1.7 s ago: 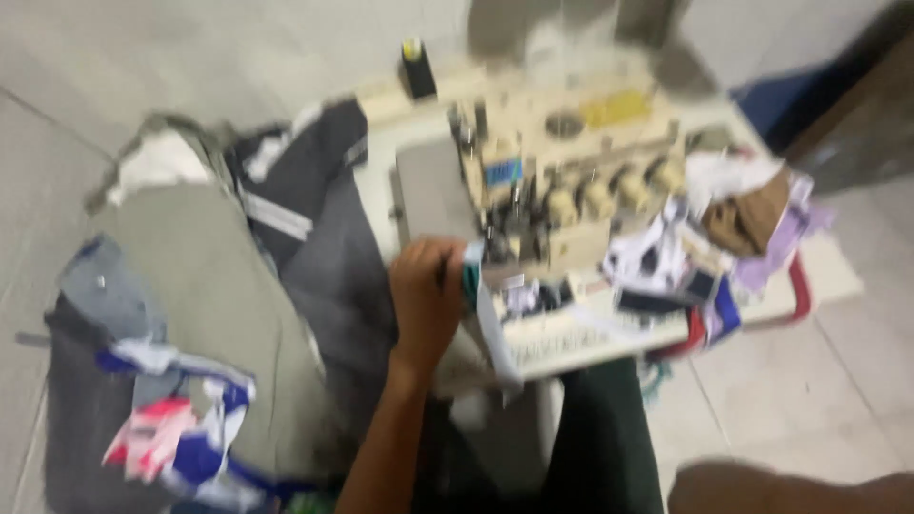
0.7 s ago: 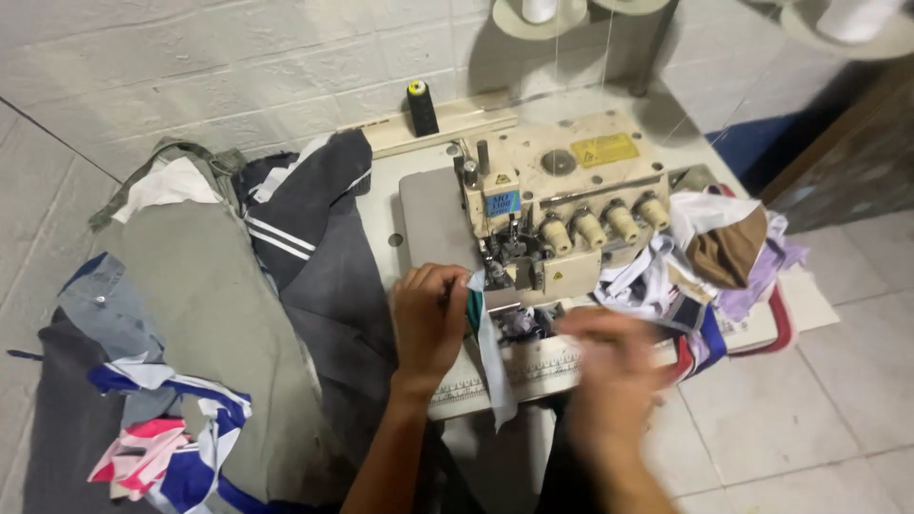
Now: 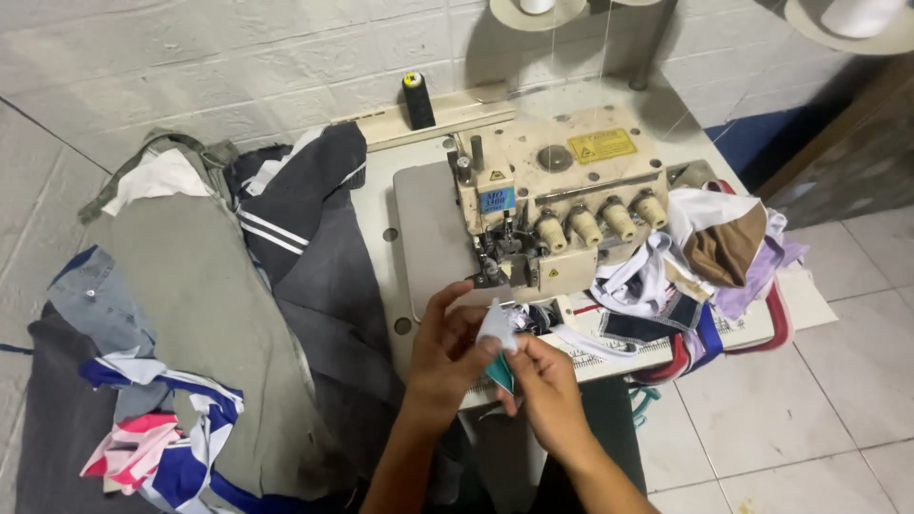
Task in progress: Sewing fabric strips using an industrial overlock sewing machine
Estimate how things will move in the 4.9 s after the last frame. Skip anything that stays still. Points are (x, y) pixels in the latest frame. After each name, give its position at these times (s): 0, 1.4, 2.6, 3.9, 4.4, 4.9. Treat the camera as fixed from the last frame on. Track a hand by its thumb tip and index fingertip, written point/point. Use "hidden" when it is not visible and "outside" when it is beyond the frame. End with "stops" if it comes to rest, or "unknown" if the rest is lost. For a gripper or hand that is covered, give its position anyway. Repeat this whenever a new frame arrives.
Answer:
teal and white fabric strip: (498, 351) (490, 334) (490, 335) (490, 331) stops
left hand: (494, 333)/(472, 288) (481, 293)/(484, 303) (475, 277)/(466, 280) (464, 260)/(453, 266) (465, 264)/(464, 256) (463, 266)/(465, 260)
right hand: (508, 343)/(499, 366) (496, 350)/(497, 346) (503, 334)/(496, 343) (509, 330)/(500, 334) (495, 345)/(489, 348) (497, 349)/(484, 359)

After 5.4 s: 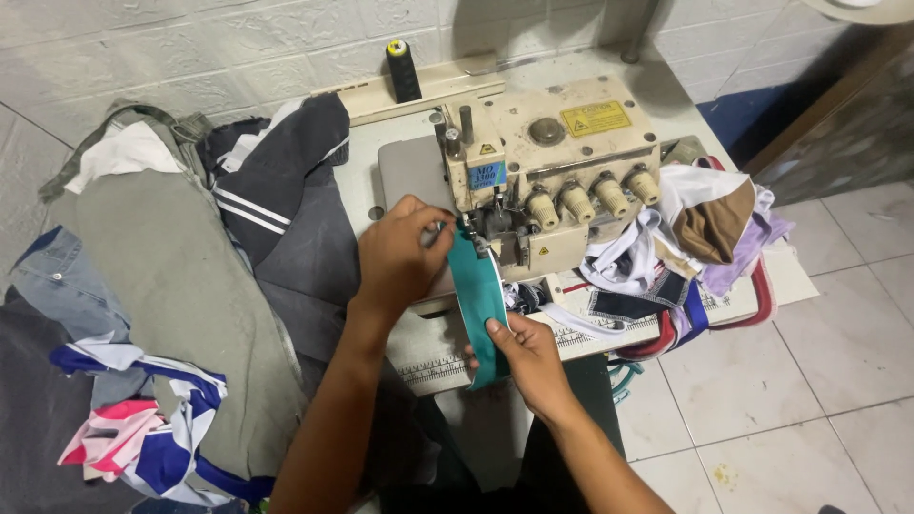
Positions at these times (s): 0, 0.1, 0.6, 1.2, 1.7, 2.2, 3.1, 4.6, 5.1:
teal and white fabric strip: (478, 300) (478, 297) (475, 287) (474, 284) (482, 295) (479, 293) (470, 277) stops
left hand: (449, 229)/(450, 227) (443, 223)/(441, 224) (424, 185)/(432, 179) (439, 221)/(437, 212) (467, 260)/(453, 223) (459, 248)/(445, 219) (427, 177)/(431, 162) (461, 249)/(451, 210) (444, 205)/(439, 171)
right hand: (487, 322)/(472, 330) (482, 318)/(466, 317) (481, 303)/(466, 304) (486, 326)/(474, 328) (502, 356)/(499, 382) (498, 349)/(491, 373) (495, 293)/(483, 304) (500, 363)/(484, 381) (498, 354)/(485, 377)

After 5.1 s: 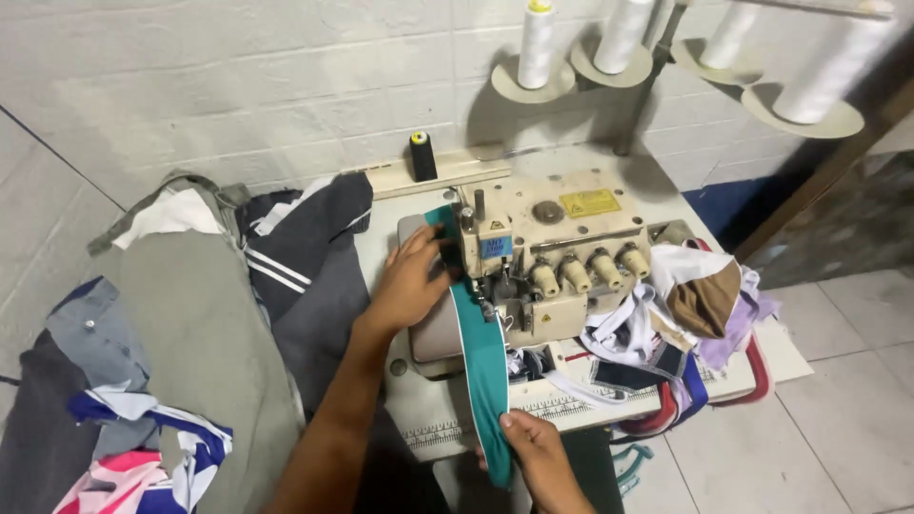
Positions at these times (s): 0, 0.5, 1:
teal and white fabric strip: (480, 337) (480, 341) (487, 355)
left hand: (456, 270)/(453, 241) (444, 268)/(449, 254) (475, 317)/(471, 275)
right hand: (502, 415)/(489, 439) (514, 418)/(506, 432) (516, 437)/(497, 425)

